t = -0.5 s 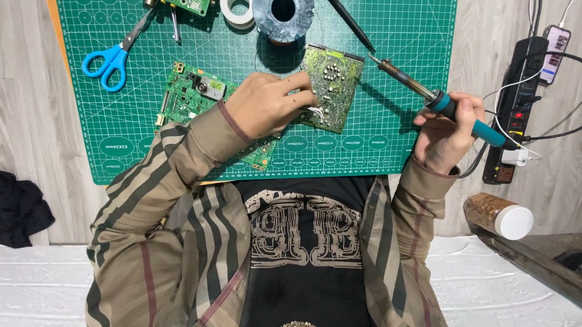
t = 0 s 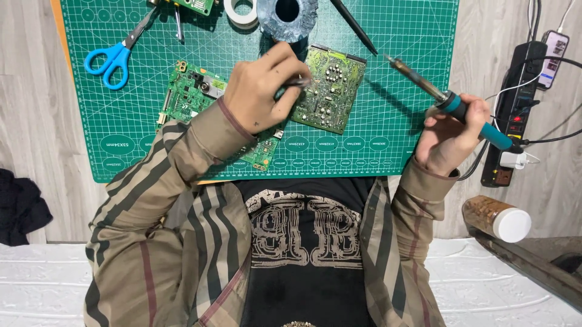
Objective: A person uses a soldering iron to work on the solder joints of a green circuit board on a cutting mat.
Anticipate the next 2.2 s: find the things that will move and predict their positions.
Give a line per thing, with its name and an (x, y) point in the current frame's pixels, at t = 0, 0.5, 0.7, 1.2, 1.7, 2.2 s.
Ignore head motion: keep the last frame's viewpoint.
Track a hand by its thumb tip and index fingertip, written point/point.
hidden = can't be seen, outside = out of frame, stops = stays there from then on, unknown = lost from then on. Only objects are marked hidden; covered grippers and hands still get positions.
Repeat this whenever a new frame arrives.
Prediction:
metal tweezers: (295, 83) (290, 78) (288, 75) (282, 71) (286, 82) (286, 87)
left hand: (298, 83)/(305, 78) (298, 76)/(300, 72) (296, 75)/(297, 70) (290, 74)/(290, 72) (298, 82)/(298, 80) (294, 89)/(293, 88)
right hand: (482, 107)/(467, 99) (496, 119)/(475, 94) (491, 111)/(478, 100) (491, 108)/(475, 99) stops

